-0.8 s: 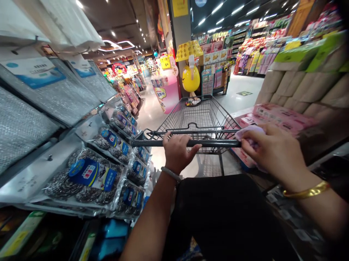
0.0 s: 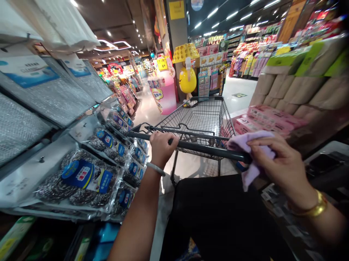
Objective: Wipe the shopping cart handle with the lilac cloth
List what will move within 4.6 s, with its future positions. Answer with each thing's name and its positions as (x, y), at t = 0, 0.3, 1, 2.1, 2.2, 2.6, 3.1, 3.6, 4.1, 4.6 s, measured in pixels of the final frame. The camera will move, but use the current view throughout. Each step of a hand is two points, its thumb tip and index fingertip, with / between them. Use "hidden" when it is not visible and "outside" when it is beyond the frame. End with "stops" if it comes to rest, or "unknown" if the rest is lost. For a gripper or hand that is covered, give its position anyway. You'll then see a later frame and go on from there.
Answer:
lilac cloth: (252, 149) (245, 146) (226, 142) (192, 156) (191, 154) (179, 153) (172, 158) (174, 156) (189, 145) (179, 150)
left hand: (178, 136)/(175, 143) (169, 135)/(171, 140) (218, 163)/(216, 161) (175, 160)/(173, 168) (170, 160)/(169, 167) (149, 164)/(152, 165) (168, 159)/(166, 152) (161, 161)/(163, 160) stops
right hand: (254, 146)/(250, 145) (246, 151)/(244, 149) (226, 153)/(224, 149) (191, 165)/(188, 167) (188, 162)/(187, 162) (176, 162)/(174, 162) (171, 167)/(167, 166) (170, 166)/(166, 166) (183, 156)/(179, 152) (180, 151)/(177, 148)

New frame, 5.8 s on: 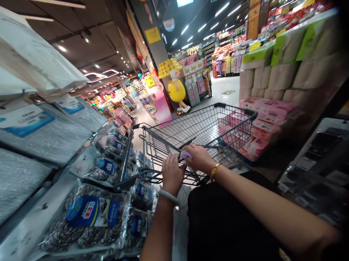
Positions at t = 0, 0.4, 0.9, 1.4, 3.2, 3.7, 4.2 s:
black wire shopping cart: (191, 139) (189, 139) (187, 139) (186, 138) (178, 157) (171, 162) (190, 149)
lilac cloth: (185, 155) (185, 154) (193, 152) (191, 151) hidden hidden (193, 161)
left hand: (184, 163)/(177, 155) (183, 157)/(180, 164) (184, 157)/(180, 164) (184, 157)/(182, 163) (181, 172)/(183, 163) (181, 172)/(184, 162) (182, 175)/(182, 166)
right hand: (187, 157)/(183, 152) (186, 153)/(183, 148) (190, 148)/(188, 144) (191, 159)/(187, 150) unknown

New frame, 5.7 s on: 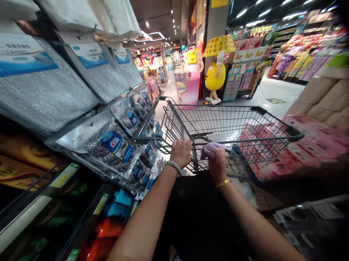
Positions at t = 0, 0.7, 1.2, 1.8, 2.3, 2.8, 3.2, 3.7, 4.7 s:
black wire shopping cart: (215, 136) (217, 134) (218, 131) (217, 130) (215, 130) (212, 128) (207, 130) (202, 128) (207, 129)
lilac cloth: (210, 150) (204, 159) (205, 157) (208, 158) (216, 147) (210, 142) (225, 139) (218, 144) (222, 140)
left hand: (189, 152)/(192, 144) (190, 153)/(192, 143) (190, 152)/(192, 143) (185, 146)/(187, 140) (189, 146)/(188, 140) (192, 150)/(191, 144) (192, 154)/(191, 147) (193, 153)/(192, 146) (211, 136)/(203, 143)
right hand: (208, 156)/(206, 151) (204, 160)/(201, 157) (208, 161)/(206, 156) (213, 157)/(211, 152) (218, 146)/(215, 144) (208, 145)/(208, 140) (218, 143)/(219, 137) (217, 137)/(220, 129) (216, 131)/(218, 134)

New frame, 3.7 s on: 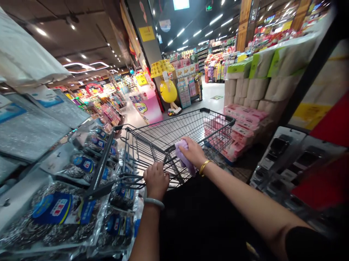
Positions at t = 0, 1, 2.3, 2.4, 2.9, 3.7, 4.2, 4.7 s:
black wire shopping cart: (166, 144) (171, 142) (173, 142) (173, 142) (172, 142) (173, 141) stops
lilac cloth: (184, 152) (186, 147) (194, 140) (191, 146) (190, 146) (185, 152) (186, 149) (185, 147)
left hand: (166, 171)/(163, 164) (175, 147)/(173, 156) (175, 151)/(174, 160) (174, 151)/(174, 160) (173, 151)/(173, 160) (174, 151)/(174, 160) (174, 152)/(174, 160) (168, 159)/(168, 164)
right hand: (180, 147)/(180, 139) (178, 142)/(181, 143) (190, 136)/(189, 133) (190, 142)/(187, 137) (191, 143)/(190, 141) (189, 149)/(188, 146) (185, 149)/(185, 147) (183, 150)/(183, 149)

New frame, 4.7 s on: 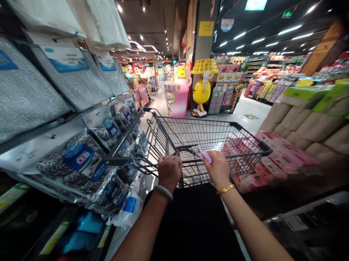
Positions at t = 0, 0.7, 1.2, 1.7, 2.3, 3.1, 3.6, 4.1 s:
black wire shopping cart: (197, 145) (197, 146) (192, 149) (192, 149) (192, 150) (189, 148) stops
lilac cloth: (204, 155) (190, 158) (177, 165) (175, 171) (180, 174) stops
left hand: (182, 159)/(180, 164) (177, 165)/(176, 168) (173, 169)/(175, 167) (169, 174)/(170, 167) (172, 177)/(171, 165) (173, 171)/(171, 165) stops
right hand: (201, 158)/(202, 156) (186, 159)/(188, 160) (181, 166)/(181, 165) (172, 177)/(172, 176) (175, 178)/(173, 178) (181, 174)/(179, 174) (182, 173)/(180, 172) (178, 176)/(176, 174)

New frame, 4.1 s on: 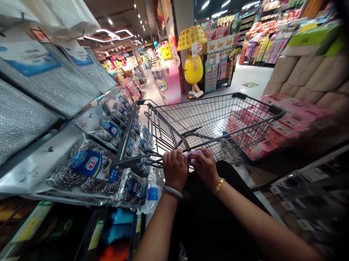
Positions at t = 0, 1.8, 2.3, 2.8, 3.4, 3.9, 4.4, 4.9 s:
black wire shopping cart: (197, 129) hidden (158, 147) (172, 143) (197, 136) (207, 130) (204, 125) (203, 124)
lilac cloth: (195, 157) hidden hidden hidden (200, 147) (211, 143) (220, 138) (227, 135)

